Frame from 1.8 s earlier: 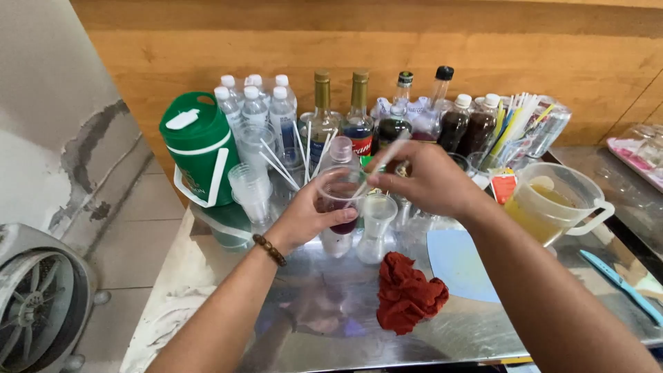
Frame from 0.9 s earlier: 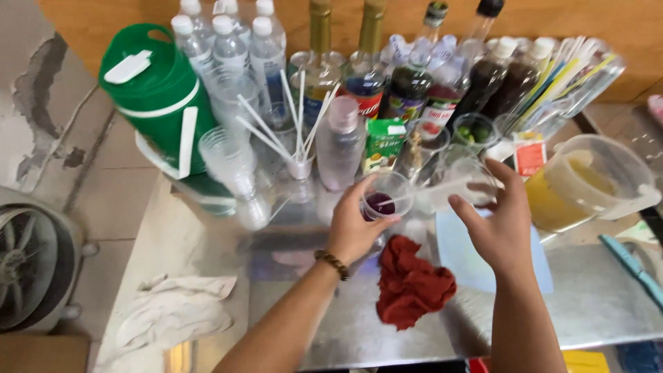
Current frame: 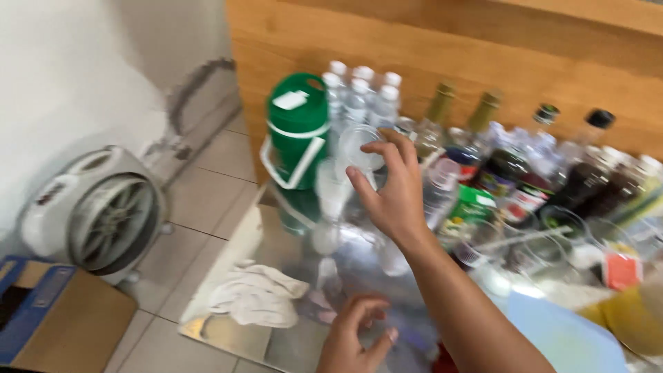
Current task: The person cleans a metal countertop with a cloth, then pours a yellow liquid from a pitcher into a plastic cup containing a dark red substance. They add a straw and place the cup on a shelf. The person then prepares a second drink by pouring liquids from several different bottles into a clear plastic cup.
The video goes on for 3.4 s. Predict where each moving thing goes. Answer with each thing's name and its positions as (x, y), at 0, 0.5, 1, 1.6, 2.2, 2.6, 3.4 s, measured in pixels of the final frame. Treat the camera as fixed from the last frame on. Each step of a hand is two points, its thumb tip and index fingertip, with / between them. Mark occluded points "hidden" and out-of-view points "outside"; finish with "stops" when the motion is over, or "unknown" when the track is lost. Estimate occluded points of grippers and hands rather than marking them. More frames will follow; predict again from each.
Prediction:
empty clear plastic cup: (359, 152) (348, 133) stops
red cloth: (445, 360) (452, 351) (458, 343) (358, 235) (364, 226) (291, 274) (334, 319)
white cloth: (257, 294) (257, 294) (263, 291) (259, 292) (256, 295) (249, 316) (248, 302)
left hand: (391, 330)/(389, 310) (283, 303)/(275, 285) (271, 303)/(257, 283) (271, 305)/(251, 305) (267, 311)/(248, 315) (258, 337)/(243, 347) (223, 295)/(214, 320)
right hand: (352, 169)/(364, 150) (342, 208)/(357, 170) (443, 339)/(461, 308) (344, 233)/(346, 211) (347, 219)/(346, 206) (278, 287)/(261, 262) (323, 340)/(312, 302)

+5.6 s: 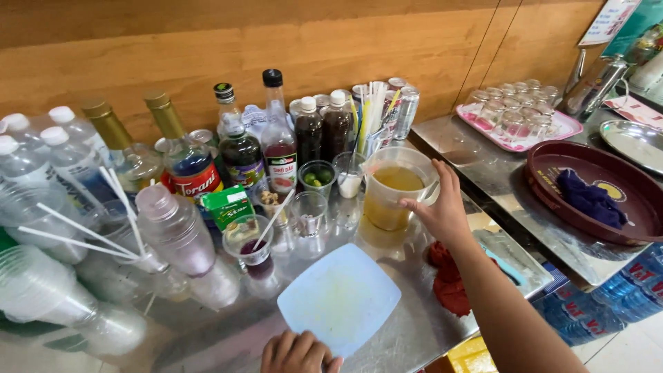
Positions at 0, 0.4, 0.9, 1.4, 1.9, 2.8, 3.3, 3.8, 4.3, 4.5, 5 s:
clear plastic cup with dark red liquid: (251, 241) (251, 241) (251, 241) (251, 241) (251, 241) (251, 241) (251, 241) (241, 276) (252, 289) (259, 290) (269, 296)
white straw: (273, 221) (273, 221) (273, 221) (270, 221) (256, 215) (266, 212) (266, 232) (258, 276) (270, 292) (279, 300) (292, 309)
clear pitcher of yellow liquid: (397, 190) (394, 185) (394, 185) (394, 185) (394, 185) (394, 185) (394, 185) (394, 185) (391, 190) (394, 188) (372, 219)
light blue cutting board: (340, 298) (326, 303) stops
left hand: (338, 355)/(318, 366) (294, 326)/(282, 315) (264, 304)/(258, 296) (252, 299)/(245, 291) (253, 299)/(246, 294) (255, 301)/(247, 293) (256, 302)/(249, 292) (257, 300)/(220, 267) (268, 310)/(236, 275) (273, 316)/(242, 277) (281, 324)/(252, 280)
right hand: (400, 200)/(435, 161) (357, 222)/(378, 192) (295, 230)/(303, 209) (266, 213)/(267, 210) (251, 216)/(249, 220) (260, 223)/(251, 213) (247, 249)/(255, 213) (235, 292)/(246, 271) (365, 200)/(425, 175) (370, 195)/(415, 177) (349, 252)/(394, 218)

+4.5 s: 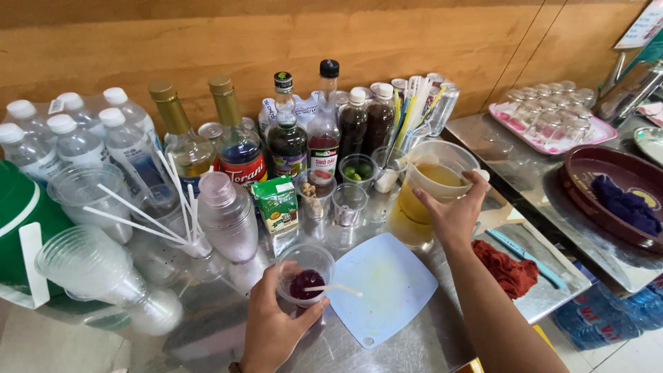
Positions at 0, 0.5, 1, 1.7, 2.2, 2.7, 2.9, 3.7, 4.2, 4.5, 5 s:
clear plastic cup with dark red liquid: (306, 278) (316, 285) (319, 285) (320, 286) (321, 286) (320, 285) (321, 285) (322, 285) (315, 283) (309, 279) (309, 278)
white straw: (334, 289) (348, 299) (354, 297) (358, 300) (363, 298) (366, 288) (367, 288) (372, 284) (365, 270) (356, 264) (353, 263)
clear pitcher of yellow liquid: (435, 184) (418, 214) (383, 237) (389, 236) (389, 235) (391, 234) (394, 232) (394, 229) (387, 246) (431, 211) (457, 188)
left hand: (324, 304)/(294, 265) (333, 312)/(304, 268) (335, 314)/(305, 270) (335, 316)/(307, 269) (335, 315)/(307, 271) (335, 315)/(307, 270) (336, 315)/(308, 271) (336, 316)/(308, 271) (330, 309)/(300, 268) stops
right hand: (419, 190)/(466, 174) (406, 245)/(455, 215) (379, 283)/(419, 239) (387, 286)/(419, 244) (385, 289)/(419, 245) (387, 285)/(421, 243) (390, 286)/(424, 242) (392, 280)/(426, 235) (387, 287)/(424, 240) (420, 228)/(470, 208) (444, 199)/(487, 187)

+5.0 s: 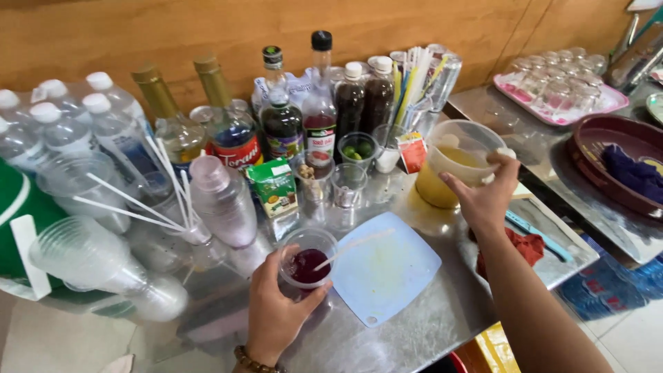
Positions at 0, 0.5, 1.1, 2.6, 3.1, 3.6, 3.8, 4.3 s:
clear plastic cup with dark red liquid: (308, 261) (311, 264) (338, 201) (463, 94) (451, 105) stops
white straw: (352, 245) (354, 249) (380, 175) (499, 80) (490, 94) (482, 94) stops
left hand: (328, 286)/(296, 248) (328, 288)/(298, 250) (330, 285)/(285, 235) unknown
right hand: (445, 176)/(490, 161) (356, 275)/(368, 212) (343, 223)/(348, 148) (463, 105)/(480, 75) (454, 128)/(473, 91) (574, 163)/(569, 149) (411, 281)/(431, 228) (319, 351)/(314, 288)

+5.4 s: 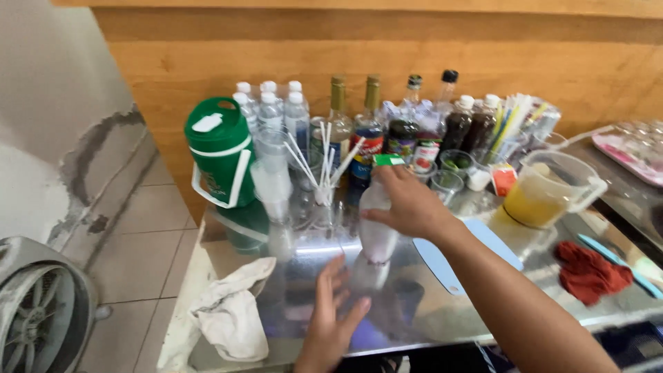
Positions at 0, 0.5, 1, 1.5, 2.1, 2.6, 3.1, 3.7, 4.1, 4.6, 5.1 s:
clear plastic shaker body: (378, 234) (384, 265) (372, 236) (366, 233) (374, 228) (373, 227) (374, 220) (375, 224) (375, 221) (388, 209) (388, 209)
clear domed shaker lid: (380, 199) (388, 237) (375, 212) (369, 205) (385, 171) (471, 219) (466, 231) stops
small clear pinkish shaker cap: hidden (414, 197) (405, 232) (398, 257) stops
dark green syrup bottle: (404, 126) (404, 126) (404, 126) (404, 126) (404, 126) (404, 126) (404, 126) (404, 126) (407, 119) (429, 59) (360, 233)
left hand: (365, 301)/(340, 260) (411, 284)/(382, 230) (399, 254)/(367, 212) (391, 226)/(365, 196) (393, 232)/(374, 197) (395, 240)/(372, 196) (395, 238)/(360, 183) (393, 245)/(354, 190) (390, 239)/(349, 188) (387, 188)/(341, 150) (378, 255)/(359, 219)
right hand: (363, 214)/(374, 177) (403, 197)/(403, 181) (418, 226)/(444, 205) (395, 209)/(419, 160) (381, 182)/(373, 153) (468, 225)/(474, 199) (457, 253)/(480, 218) (409, 75)/(418, 62) (411, 57)/(421, 61) outside (401, 95)/(361, 90)

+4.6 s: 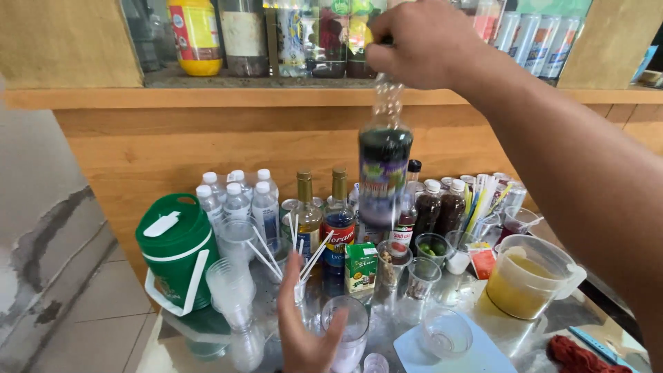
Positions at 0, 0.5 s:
dark green syrup bottle: (383, 161) (315, 368)
left hand: (344, 307)/(293, 262) outside/(318, 340)
right hand: (381, 50)/(395, 61) (331, 249)/(292, 231)

